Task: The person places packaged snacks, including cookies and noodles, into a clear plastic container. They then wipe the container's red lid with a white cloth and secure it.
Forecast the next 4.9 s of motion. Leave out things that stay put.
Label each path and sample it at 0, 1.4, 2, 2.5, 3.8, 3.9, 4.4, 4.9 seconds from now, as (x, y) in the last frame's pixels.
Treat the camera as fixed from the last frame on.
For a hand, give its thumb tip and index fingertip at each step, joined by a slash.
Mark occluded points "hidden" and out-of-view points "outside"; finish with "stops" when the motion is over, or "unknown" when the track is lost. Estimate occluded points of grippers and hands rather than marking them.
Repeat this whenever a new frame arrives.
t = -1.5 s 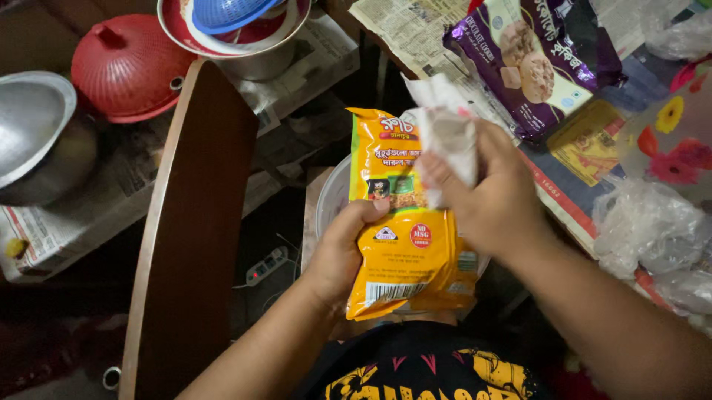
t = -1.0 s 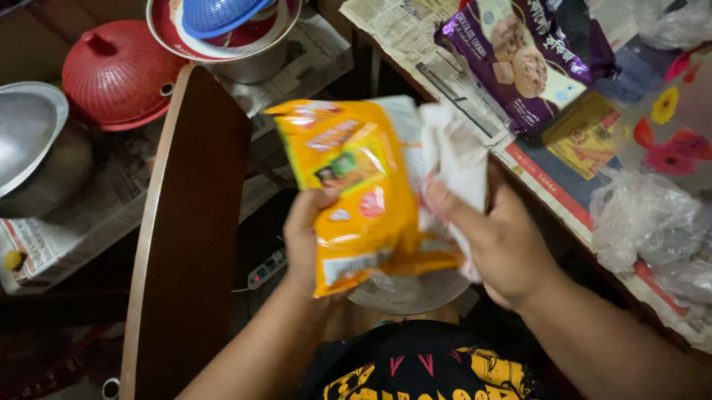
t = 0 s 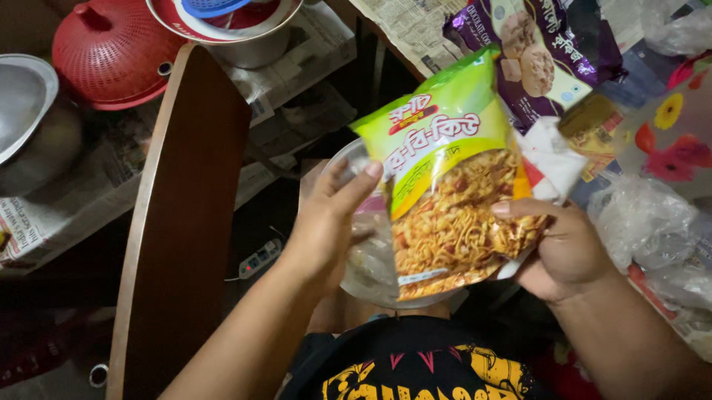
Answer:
green and orange noodle snack packet: (451, 178) (419, 218) (396, 236) (395, 235) (415, 227) (419, 227) (402, 225) (402, 228)
white cloth bag with red print: (547, 172) (550, 125) (529, 143) (501, 158) (489, 160) (492, 162) (495, 157) (486, 166)
left hand: (375, 169)/(368, 158) (392, 203)/(348, 184) (391, 210)/(371, 160) (389, 206)/(368, 162) (389, 217)/(377, 203) (389, 228)/(375, 206) (406, 270)/(405, 265) (439, 277)/(424, 253)
right hand: (496, 207)/(466, 176) (549, 133)/(559, 89) (518, 157)/(543, 121) (488, 176)/(510, 145) (479, 178)/(501, 147) (482, 177)/(503, 146) (483, 177)/(506, 148) (477, 186)/(499, 143)

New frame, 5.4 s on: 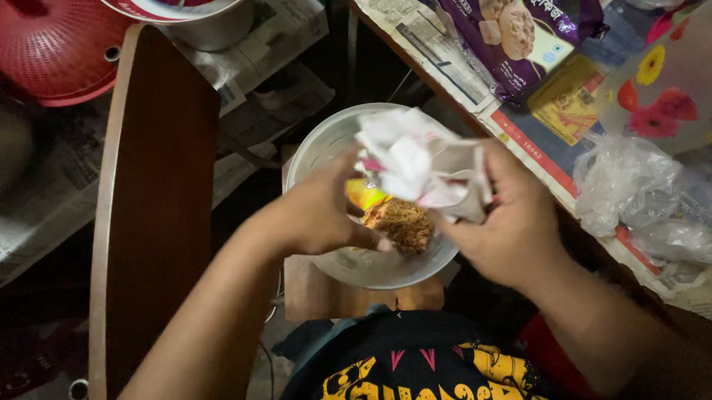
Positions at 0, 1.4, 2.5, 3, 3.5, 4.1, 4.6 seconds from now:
white cloth bag with red print: (421, 164) (556, 126) (584, 97) (583, 94) (568, 102) (574, 101) (580, 101)
purple chocolate cookie packet: (521, 31) (521, 31) (500, 27) (504, 25) (477, 26) (395, 42) (360, 169)
left hand: (388, 244)/(365, 167) (492, 103)/(449, 70) (448, 13)/outside outside (412, 9)/(381, 6) (285, 42)/(282, 39) (261, 111)/(264, 100)
right hand: (429, 209)/(447, 161) (541, 161)/(535, 150) (520, 122)/(532, 106) (517, 126)/(530, 108) (549, 77)/(588, 66) (547, 140)/(560, 118) (387, 174)/(433, 68)

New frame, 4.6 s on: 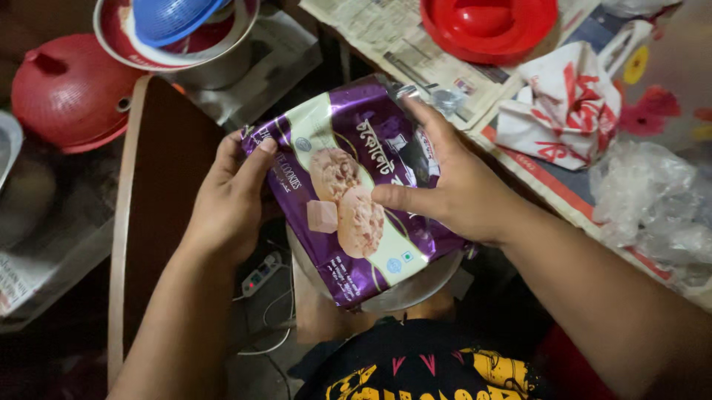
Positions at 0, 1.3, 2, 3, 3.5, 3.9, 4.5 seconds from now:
purple chocolate cookie packet: (356, 191) (378, 223) (388, 252) (380, 219) (370, 211) (376, 208) (370, 223)
left hand: (264, 146)/(266, 136) (318, 224)/(295, 176) (362, 231)/(357, 158) (368, 223)/(311, 187) (376, 248)/(323, 182) (301, 218)/(268, 185) (299, 215)/(290, 182)
right hand: (381, 194)/(416, 94) (418, 214)/(385, 154) (384, 217)/(375, 193) (396, 196)/(406, 144) (387, 201)/(411, 158) (397, 192)/(411, 153) (381, 213)/(407, 165)

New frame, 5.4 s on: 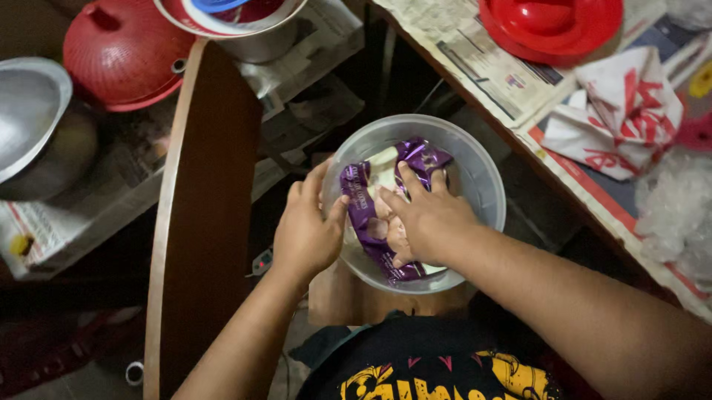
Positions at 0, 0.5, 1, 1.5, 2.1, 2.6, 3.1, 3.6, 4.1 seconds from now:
purple chocolate cookie packet: (392, 206) (395, 187) stops
yellow and green food bag: hidden hidden hidden outside outside outside outside (668, 244) (460, 189)
left hand: (345, 203)/(328, 164) (371, 185)/(343, 126) (511, 211)/(516, 170) (707, 257)/outside outside outside outside outside (481, 187)/(484, 153)
right hand: (401, 267)/(379, 192) (409, 251)/(422, 201) (509, 260)/(512, 234) (701, 253)/outside outside outside outside outside (615, 248)/(625, 194)

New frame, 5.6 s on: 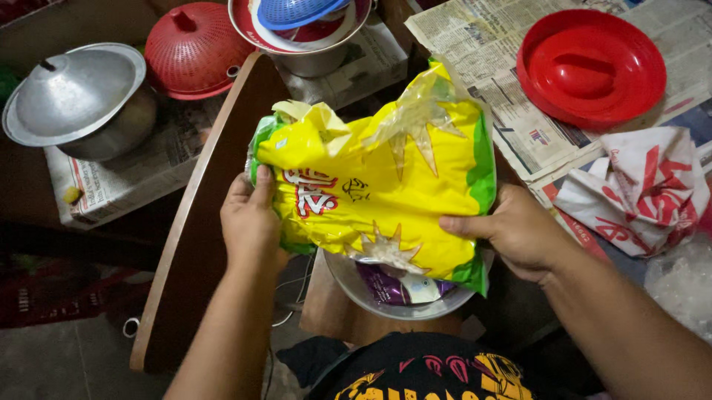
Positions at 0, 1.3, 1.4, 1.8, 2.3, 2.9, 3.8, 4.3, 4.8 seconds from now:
yellow and green food bag: (378, 183) (418, 125) (424, 136) (410, 166) (412, 161) (419, 191) (430, 174) (403, 192) (384, 191)
left hand: (264, 165)/(274, 165) (313, 180)/(294, 164) (346, 189)/(333, 174) (376, 186)/(383, 179) (368, 217)/(347, 156) (313, 189)/(308, 187) (333, 212)/(339, 161) (396, 229)/(387, 192) (434, 257)/(431, 208)
right hand: (447, 222)/(437, 197) (504, 159)/(503, 126) (494, 169)/(491, 140) (484, 209)/(492, 168) (496, 199)/(510, 170) (515, 166)/(517, 149) (519, 171)/(519, 147) (478, 198)/(482, 176) (437, 230)/(430, 180)

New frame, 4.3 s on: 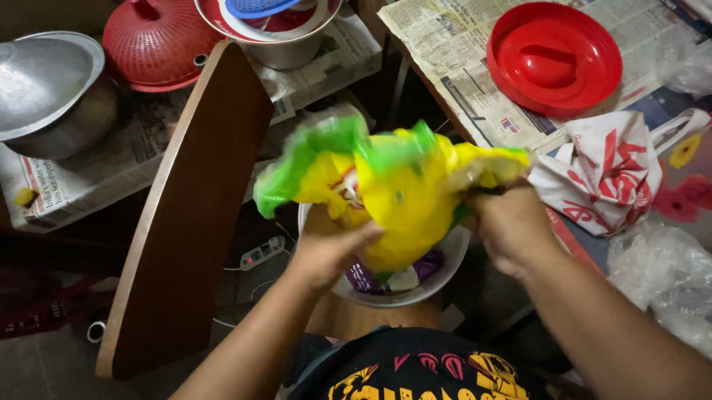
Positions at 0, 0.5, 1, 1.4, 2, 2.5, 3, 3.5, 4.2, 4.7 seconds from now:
yellow and green food bag: (389, 189) (370, 188) (357, 190) (322, 188) (330, 182) (351, 188) (331, 178) (368, 198) (354, 174) (389, 184)
left hand: (384, 227)/(373, 189) (423, 254)/(418, 205) (391, 231)/(395, 216) (372, 193)/(381, 185) (370, 183)/(392, 176) (365, 198)/(404, 179) (362, 176)/(380, 177) (377, 187)/(381, 158) (337, 145)/(332, 137) (372, 165)/(372, 157)
right hand: (463, 193)/(466, 172) (424, 227)/(416, 177) (422, 228)/(399, 184) (388, 291)/(400, 235) (392, 253)/(393, 200) (422, 229)/(408, 202) (388, 258)/(385, 190) (404, 243)/(386, 216) (380, 250)/(364, 181) (426, 207)/(408, 166)

